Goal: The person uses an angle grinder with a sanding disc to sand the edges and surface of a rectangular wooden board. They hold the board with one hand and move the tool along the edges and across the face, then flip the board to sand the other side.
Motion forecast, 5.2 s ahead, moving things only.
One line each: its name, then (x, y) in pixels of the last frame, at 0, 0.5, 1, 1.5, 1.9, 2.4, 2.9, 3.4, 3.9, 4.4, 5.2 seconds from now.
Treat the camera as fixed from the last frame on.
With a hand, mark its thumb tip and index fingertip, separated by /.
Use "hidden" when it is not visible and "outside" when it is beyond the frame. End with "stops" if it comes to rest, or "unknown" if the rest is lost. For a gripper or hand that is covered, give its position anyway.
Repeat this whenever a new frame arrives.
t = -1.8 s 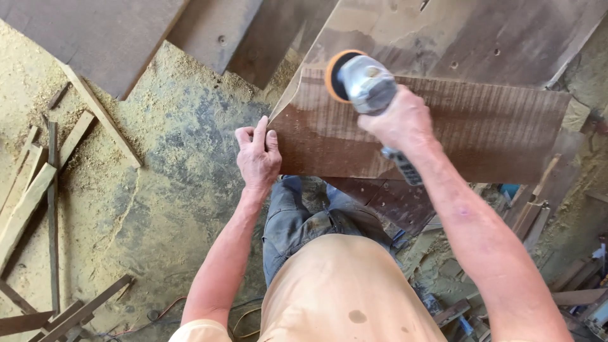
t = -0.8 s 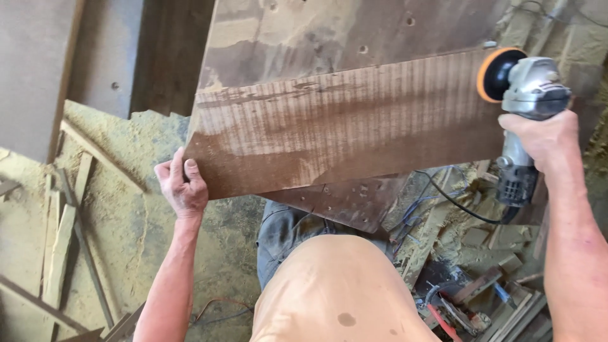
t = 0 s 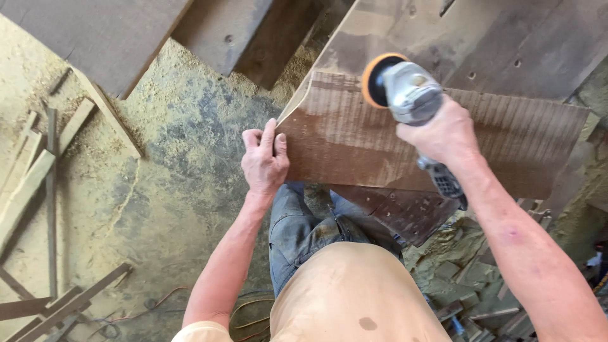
angle grinder with orange sanding disc: (416, 105) (350, 109) (470, 126) (562, 143) (597, 150) (590, 172) (472, 145) (340, 133) (468, 144) (580, 177) (495, 144)
rectangular wooden board with saw marks: (432, 138) (422, 141) (431, 142) (425, 143) (421, 143) (432, 142) (432, 140) (437, 141) (430, 142) (424, 138) (443, 140)
left hand: (282, 137)/(275, 121) (282, 137)/(274, 121) (281, 136)/(275, 122) (280, 137)/(274, 123) (284, 137)/(274, 122) (279, 139)/(270, 124) (280, 138)/(273, 121) (266, 135)/(273, 120) (275, 134)/(272, 120) stops
right hand: (396, 127)/(421, 111) (340, 132)/(367, 113) (448, 143)/(471, 133) (530, 155)/(541, 152) (570, 162)/(577, 156) (556, 177)/(564, 175) (451, 162)/(467, 154) (332, 155)/(361, 137) (446, 159)/(466, 153) (553, 186)/(558, 185) (474, 159)/(489, 155)

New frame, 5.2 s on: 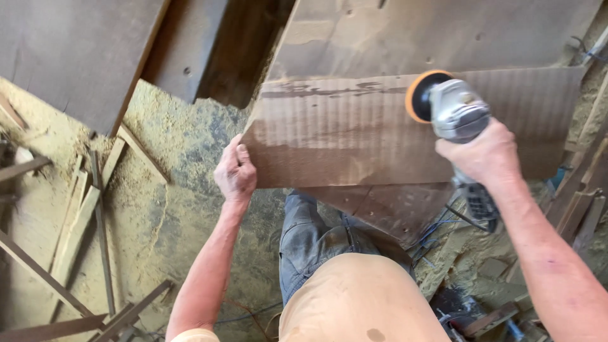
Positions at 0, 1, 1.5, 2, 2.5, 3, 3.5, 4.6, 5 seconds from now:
angle grinder with orange sanding disc: (462, 125) (315, 135) (422, 131) (483, 130) (542, 139) (572, 169) (461, 166) (571, 166) (580, 163)
rectangular wooden board with saw marks: (410, 128) (393, 130) (393, 131) (395, 130) (392, 129) (401, 129) (402, 128) (404, 125) (409, 126)
right hand: (440, 144)/(460, 138) (310, 158)/(337, 140) (403, 153)/(428, 141) (456, 149)/(478, 142) (509, 154)/(521, 151) (540, 177)/(550, 177) (431, 186)/(456, 178) (540, 173)/(551, 174) (545, 171)/(559, 164)

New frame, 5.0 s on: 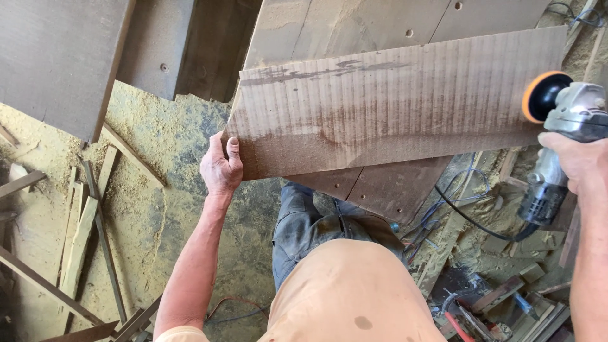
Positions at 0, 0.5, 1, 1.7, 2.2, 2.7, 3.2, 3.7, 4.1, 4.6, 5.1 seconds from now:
angle grinder with orange sanding disc: (572, 125) (517, 120) (450, 122) (285, 146) (288, 103) (400, 86) (565, 90) (524, 150) (379, 160) (283, 154) (254, 152)
rectangular wooden board with saw marks: (394, 103) (392, 106) (379, 107) (347, 113) (349, 106) (358, 107) (390, 105) (410, 101) (389, 103) (392, 105) (398, 108)
left hand: (233, 140)/(225, 134) (233, 141)/(228, 134) (233, 141)/(230, 133) (216, 145)/(230, 130) (215, 145)/(226, 132) (219, 144)/(220, 133) (226, 143)/(227, 132) (222, 143)/(224, 134) (219, 141)/(225, 126) (232, 147)/(237, 131) (240, 153)/(247, 138)
right hand: (537, 137)/(551, 129) (489, 136)/(499, 132) (429, 145)/(445, 140) (273, 172)/(292, 146) (276, 127)/(291, 118) (381, 106)/(392, 104) (531, 106)/(543, 105) (495, 163)/(504, 165) (354, 181)/(383, 170) (267, 180)/(298, 167) (242, 174)/(275, 161)

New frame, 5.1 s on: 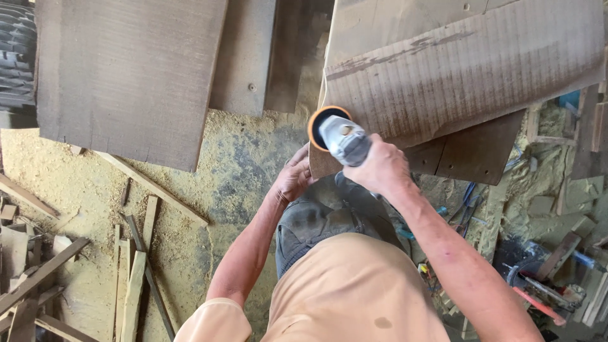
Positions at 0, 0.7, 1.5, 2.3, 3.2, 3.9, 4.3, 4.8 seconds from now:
angle grinder with orange sanding disc: (348, 144) (447, 120) (607, 90) (505, 121) (336, 174) (477, 138) (581, 114) outside
rectangular wooden board with saw marks: (461, 78) (455, 79) (473, 69) (476, 64) (450, 83) (470, 76) (487, 63) (486, 61)
left hand: (311, 159)/(311, 144) (292, 125)/(291, 113) (352, 51)/(345, 53) (351, 46)/(351, 48) (353, 50)/(344, 56) (371, 55)/(363, 48) (368, 55)/(364, 45) (360, 60)/(355, 51)
right hand: (344, 167)/(366, 149) (427, 141)/(447, 133) (580, 107)/(585, 100) (488, 138)/(503, 136) (337, 196)/(362, 178) (457, 152)/(476, 149) (555, 128)/(561, 125) (603, 110)/outside

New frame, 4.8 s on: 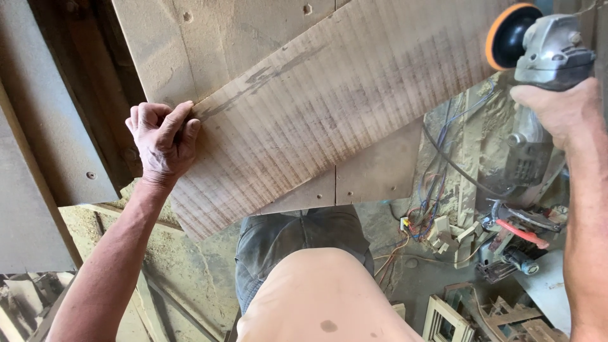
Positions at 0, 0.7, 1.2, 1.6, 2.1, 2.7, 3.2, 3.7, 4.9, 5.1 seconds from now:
angle grinder with orange sanding disc: (549, 72) (505, 101) (463, 120) (434, 130) (387, 154) (339, 180) (308, 198) (263, 224) (356, 150) (438, 101)
rectangular wooden board with saw marks: (337, 95) (334, 98) (331, 102) (324, 106) (313, 112) (305, 127) (295, 135) (292, 139) (328, 120) (326, 108)
right hand: (517, 95)/(527, 85) (476, 121)/(485, 112) (436, 139)/(451, 142) (413, 153)/(427, 156) (367, 178)/(388, 166) (325, 206)/(346, 186) (296, 224)/(319, 206) (258, 251)/(282, 228) (340, 181)/(363, 164) (413, 126)/(424, 115)

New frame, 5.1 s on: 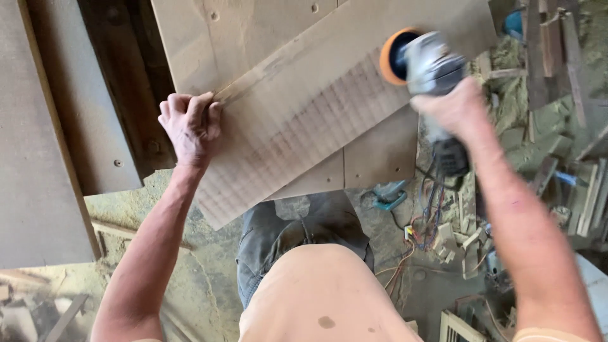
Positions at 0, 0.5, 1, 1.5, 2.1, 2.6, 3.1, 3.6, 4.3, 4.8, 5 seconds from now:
angle grinder with orange sanding disc: (437, 81) (505, 22) (394, 99) (356, 115) (478, 58) (528, 23) (428, 63) (311, 111) (487, 9) (496, 9) (447, 23)
rectangular wooden board with saw marks: (337, 95) (343, 75) (336, 90) (342, 93) (344, 92) (349, 81) (345, 90) (340, 91) (334, 87) (336, 81) (329, 83)
right hand: (417, 105)/(426, 96) (485, 50)/(490, 40) (375, 131)/(397, 119) (344, 148)/(367, 131) (459, 81)/(463, 72) (496, 45)/(504, 36) (410, 91)/(423, 79) (317, 138)/(336, 117) (463, 33)/(471, 26) (473, 34)/(481, 25) (428, 51)/(435, 44)

